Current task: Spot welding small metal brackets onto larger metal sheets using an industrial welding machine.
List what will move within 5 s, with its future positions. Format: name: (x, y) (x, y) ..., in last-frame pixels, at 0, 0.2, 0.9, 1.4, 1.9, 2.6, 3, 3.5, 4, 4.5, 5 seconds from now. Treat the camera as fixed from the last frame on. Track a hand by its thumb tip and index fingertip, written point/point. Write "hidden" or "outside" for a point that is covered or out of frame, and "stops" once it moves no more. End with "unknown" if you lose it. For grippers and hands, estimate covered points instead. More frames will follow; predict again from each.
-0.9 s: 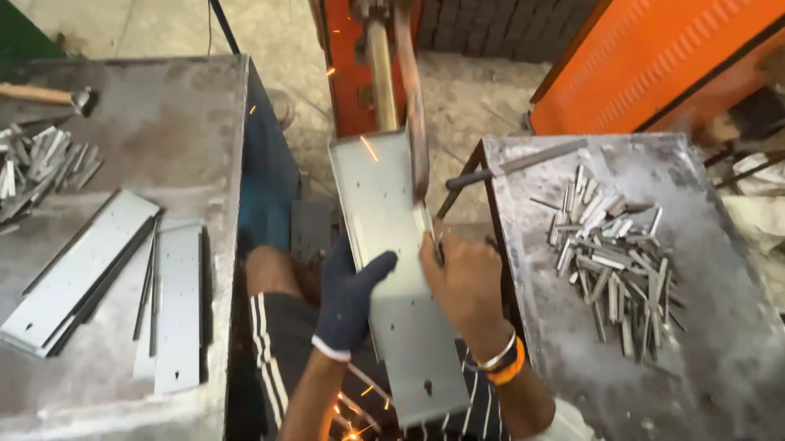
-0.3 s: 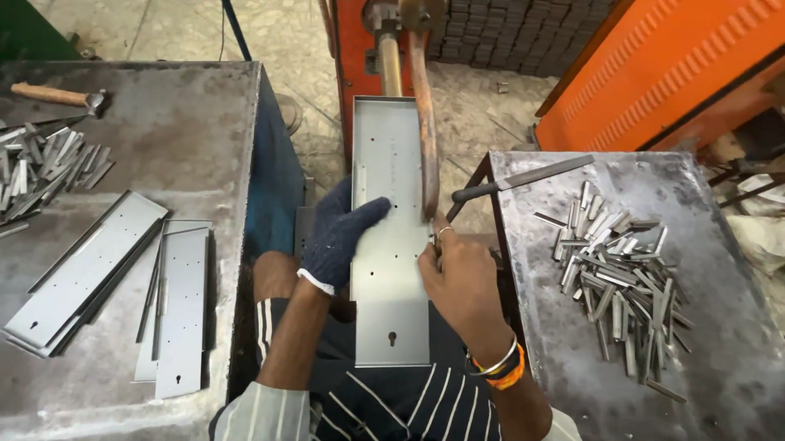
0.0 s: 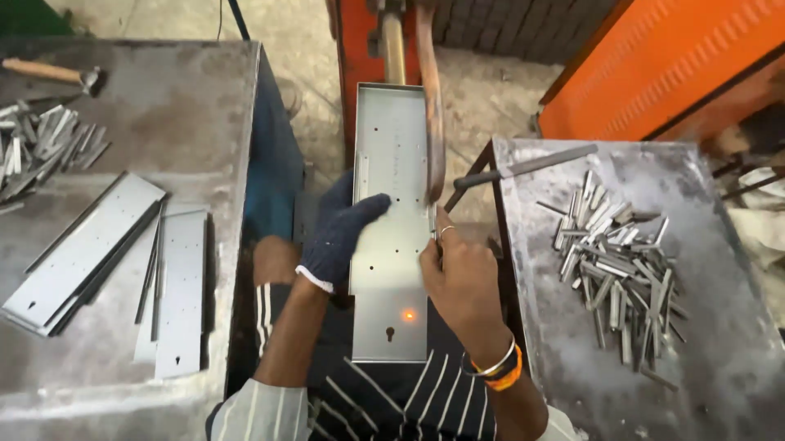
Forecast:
long gray metal sheet with keyhole: (391, 223) (391, 251) (218, 365) outside outside hidden hidden hidden hidden hidden hidden
long gray metal sheet with keyhole: (182, 294) (182, 294) (182, 294) (182, 294) (165, 298) (301, 239) (397, 305) (418, 302) (420, 316) (406, 309) (407, 315)
flat metal spacer strip: (437, 245) (402, 266) (285, 335) (276, 360) (323, 338) (523, 279) (532, 267) (544, 252) (433, 283) (437, 288) (440, 295)
small metal bracket: hidden hidden hidden hidden hidden hidden hidden hidden (417, 316) (369, 303) (365, 297)
small metal bracket: hidden hidden hidden hidden hidden hidden hidden hidden (412, 287) (402, 294) (420, 271)
left hand: (386, 208)/(385, 183) (387, 235)/(387, 217) (206, 351)/(190, 341) outside (211, 312)/(147, 306) (268, 236)/(274, 231) (356, 283)/(360, 280) (384, 288)/(385, 281) (403, 308)/(403, 292) (396, 308)/(394, 295) (395, 307)/(393, 292)
right hand: (428, 244)/(435, 208) (429, 266)/(437, 268) (291, 346)/(311, 347) (277, 363)/(291, 366) (326, 342)/(330, 345) (509, 277)/(516, 277) (574, 248)/(583, 227) (537, 247)/(541, 249) (412, 292)/(434, 282) (410, 312)/(412, 298) (434, 293)/(442, 275)

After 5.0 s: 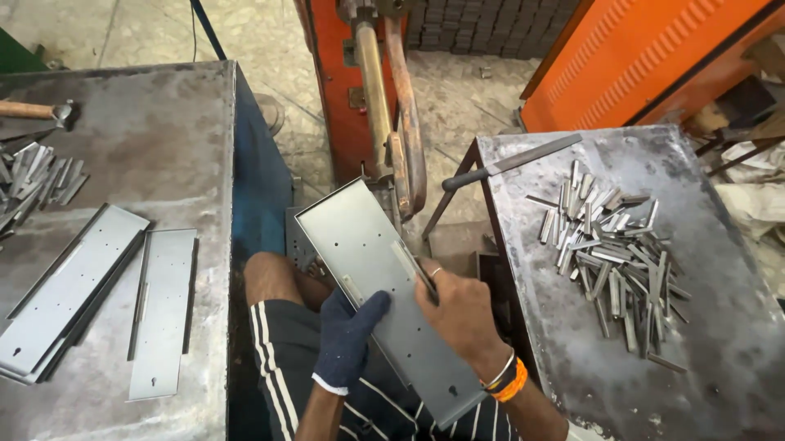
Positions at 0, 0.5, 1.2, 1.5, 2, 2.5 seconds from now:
long gray metal sheet with keyhole: (390, 303) (400, 277) (406, 273) (400, 253) (387, 216) (385, 219)
flat metal spacer strip: (426, 282) (441, 266) (440, 255) (439, 256) (436, 239) hidden
small metal bracket: (351, 290) (357, 251) (360, 243) (355, 215) (345, 178) hidden
small metal bracket: (404, 260) (422, 231) (425, 230) (420, 213) (408, 180) hidden
left hand: (381, 297)/(379, 283) (389, 262)/(374, 237) (392, 250)/(382, 229) (384, 219)/(373, 192) (371, 191)/(364, 163) (374, 197)/(366, 173)
right hand: (419, 280)/(426, 262) (429, 260)/(434, 227) (427, 252)/(432, 228) (430, 250)/(438, 223) (424, 236)/(425, 202) (424, 240)/(420, 204)

